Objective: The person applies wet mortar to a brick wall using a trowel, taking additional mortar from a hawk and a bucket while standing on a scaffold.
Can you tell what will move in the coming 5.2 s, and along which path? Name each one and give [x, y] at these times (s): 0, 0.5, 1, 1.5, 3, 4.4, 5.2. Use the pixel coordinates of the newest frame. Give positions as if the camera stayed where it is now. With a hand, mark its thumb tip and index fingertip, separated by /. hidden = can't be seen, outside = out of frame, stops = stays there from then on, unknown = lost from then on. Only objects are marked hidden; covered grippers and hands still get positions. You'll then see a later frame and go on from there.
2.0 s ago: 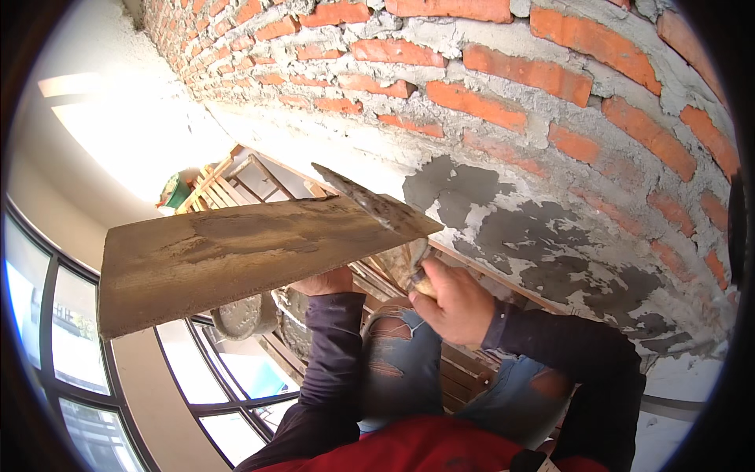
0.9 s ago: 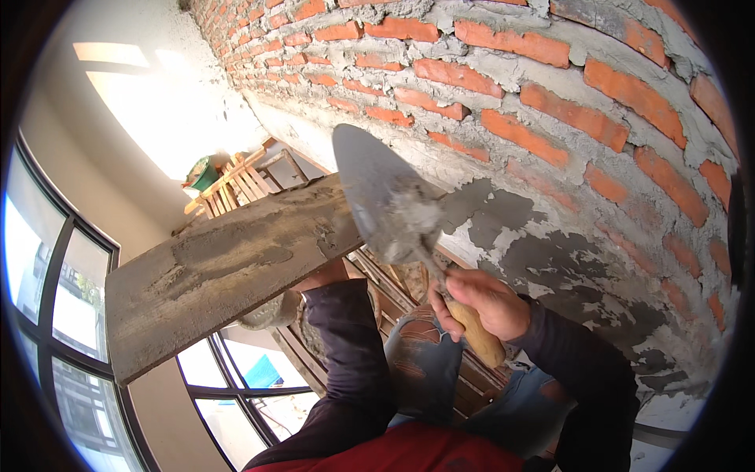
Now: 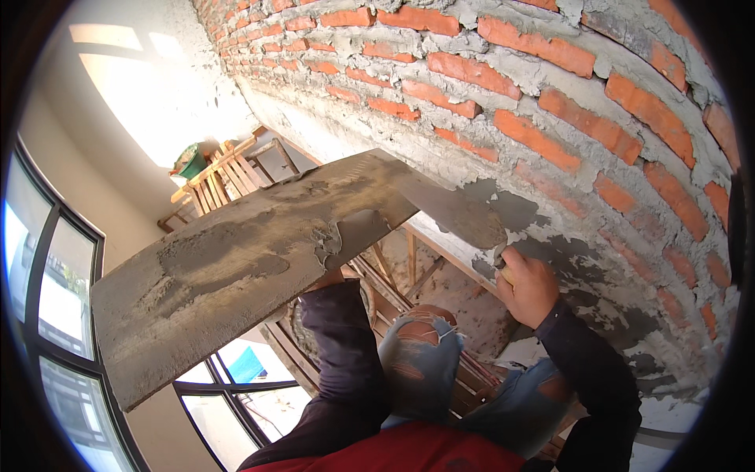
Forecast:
wooden mortar hawk: [254, 262] [240, 281] [244, 291] [234, 248] [304, 211] [312, 211] [393, 223]
steel trowel with wooden handle: [464, 218] [392, 272] [413, 208] [406, 223] [559, 290] [567, 321] [594, 345]
left hand: [277, 238]/[280, 206] [329, 229]/[325, 201] [342, 214]/[325, 197] [337, 228]/[319, 213] [340, 220]/[322, 203] [329, 208]/[311, 192] [442, 221]/[433, 203]
right hand: [500, 277]/[503, 261] [435, 325]/[438, 308] [450, 280]/[451, 254] [454, 300]/[457, 279] [557, 320]/[548, 330] [557, 334]/[536, 339] [587, 361]/[570, 362]

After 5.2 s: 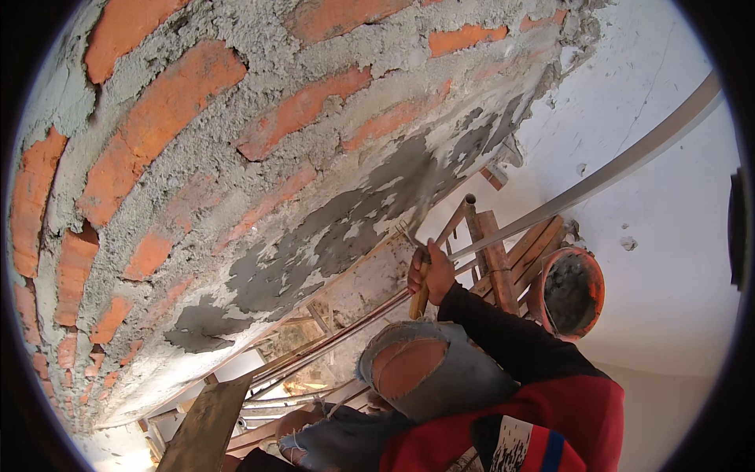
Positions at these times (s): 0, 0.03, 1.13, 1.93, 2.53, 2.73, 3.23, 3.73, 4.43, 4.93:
wooden mortar hawk: [209, 427] [210, 427] hidden outside outside outside outside outside outside outside
steel trowel with wooden handle: [413, 218] [439, 198] [504, 276] [465, 293] [518, 266] [531, 270] [605, 265] [517, 298] [178, 465] outside
orange bucket with wire handle: [567, 294] [567, 294] [567, 294] [567, 294] [567, 294] [561, 296] [583, 284] [510, 322] outside [223, 470]
right hand: [431, 232]/[419, 259] [440, 225]/[427, 252] [558, 288]/[555, 287] [548, 308]/[544, 299] [551, 268]/[537, 267] [570, 261]/[561, 259] [660, 277]/[650, 265] [589, 311]/[581, 298] outside outside/[200, 468]

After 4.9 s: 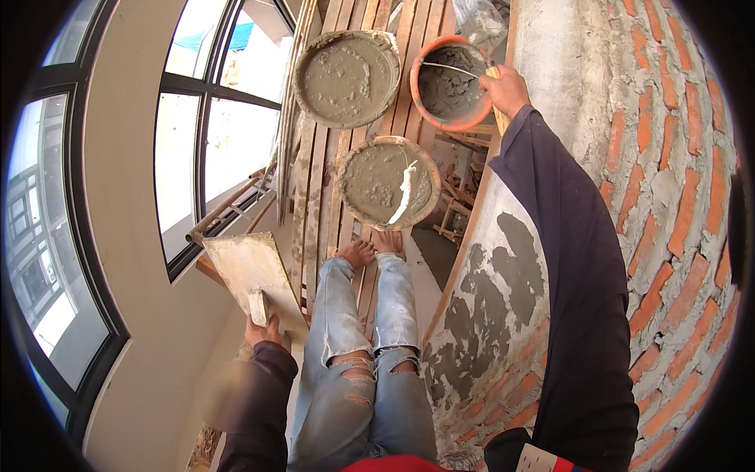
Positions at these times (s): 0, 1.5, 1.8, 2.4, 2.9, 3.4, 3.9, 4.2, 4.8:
wooden mortar hawk: [256, 281] [297, 348] [300, 337] [306, 284] [294, 277] [298, 270] stops
steel trowel with wooden handle: [486, 41] [351, 154] [323, 163] [286, 187] [407, 170] [494, 54] [469, 86] [459, 54] [456, 75]
orange bucket with wire handle: [452, 83] [435, 74] stops
pale orange bucket with white-wrapped handle: [388, 183] [346, 202] [323, 200] [308, 199] [322, 196] stops
left hand: [275, 316]/[261, 307] [324, 363]/[313, 364] [324, 348]/[316, 352] [321, 299]/[308, 305] [324, 299]/[311, 300] [430, 340]/[410, 315] [457, 312]/[418, 283] [477, 288]/[438, 272] [489, 265]/[448, 260]
right hand: [481, 83]/[484, 77] [355, 211]/[359, 212] [331, 213]/[332, 213] [310, 256]/[300, 248] [405, 234]/[410, 233] [531, 115]/[536, 105] [504, 119]/[508, 115] [514, 51]/[514, 51] [484, 70]/[482, 66]

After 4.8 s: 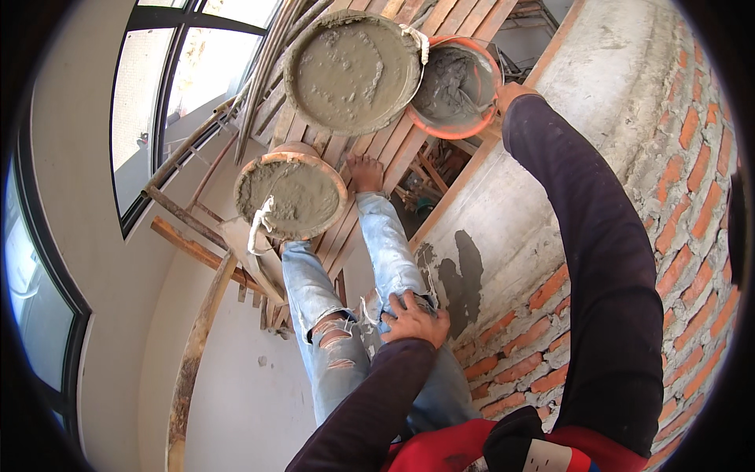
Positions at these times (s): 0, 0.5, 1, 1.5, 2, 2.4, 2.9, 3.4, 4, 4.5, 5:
steel trowel with wooden handle: [474, 94] [460, 115] [441, 121] [445, 129] [446, 129] [442, 136] [436, 227] [458, 227] [469, 301] [458, 220] [503, 253]
left hand: [440, 314]/[405, 294] [440, 312]/[407, 293] [436, 316]/[403, 295] [422, 321]/[395, 297] [410, 323]/[384, 301] [387, 328]/[368, 304] [352, 314]/[339, 296] [356, 321]/[331, 298] stops
right hand: [508, 106]/[507, 97] [483, 147]/[487, 136] [442, 169]/[448, 171] [437, 165]/[440, 161] [434, 154]/[436, 150] [431, 162]/[433, 161] [413, 240]/[412, 241] [429, 237]/[424, 241] [436, 314]/[432, 317] [429, 234]/[424, 242] [472, 262]/[464, 269]

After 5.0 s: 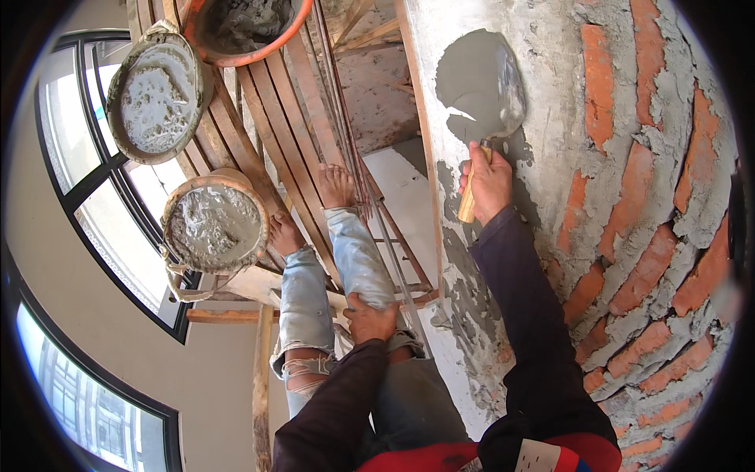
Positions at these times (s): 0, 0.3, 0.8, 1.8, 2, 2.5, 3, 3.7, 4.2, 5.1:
steel trowel with wooden handle: [505, 100] [544, 164] [521, 229] [528, 185] [519, 233] [530, 156] [526, 102] [469, 171] [252, 14] [253, 42]
left hand: [393, 305]/[351, 296] [394, 305]/[352, 296] [392, 307]/[351, 299] [374, 318]/[335, 302] [373, 317]/[335, 302] [376, 313]/[337, 299] [385, 309]/[343, 298] [371, 293]/[340, 271] [387, 223]/[317, 214] [394, 207]/[324, 204]
right hand: [471, 144]/[469, 160] [507, 215]/[501, 227] [477, 264]/[473, 270] [485, 222]/[477, 233] [485, 262]/[478, 274] [498, 207]/[486, 223] [496, 155]/[485, 180] [443, 226]/[456, 218] outside [293, 62]/[312, 63]

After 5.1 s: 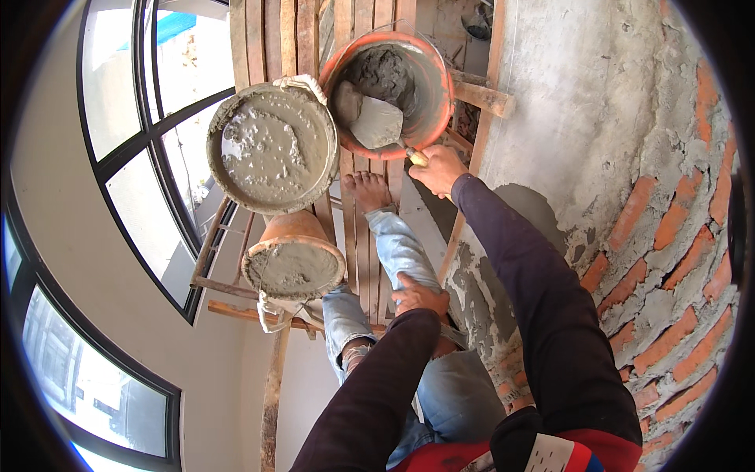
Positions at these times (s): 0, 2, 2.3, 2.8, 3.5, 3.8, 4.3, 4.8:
steel trowel with wooden handle: [377, 124] [426, 122] [430, 133] [488, 203] [554, 218] [544, 262] [534, 286] [558, 259]
left hand: [441, 294]/[392, 275] [438, 301]/[394, 280] [437, 301]/[394, 280] [422, 309]/[383, 283] stops
right hand: [411, 170]/[422, 172] [422, 166]/[425, 164] [424, 171]/[429, 167] [463, 223]/[462, 230] [528, 244]/[522, 253] [510, 284]/[503, 292] [505, 308]/[498, 316] [523, 277]/[513, 284]

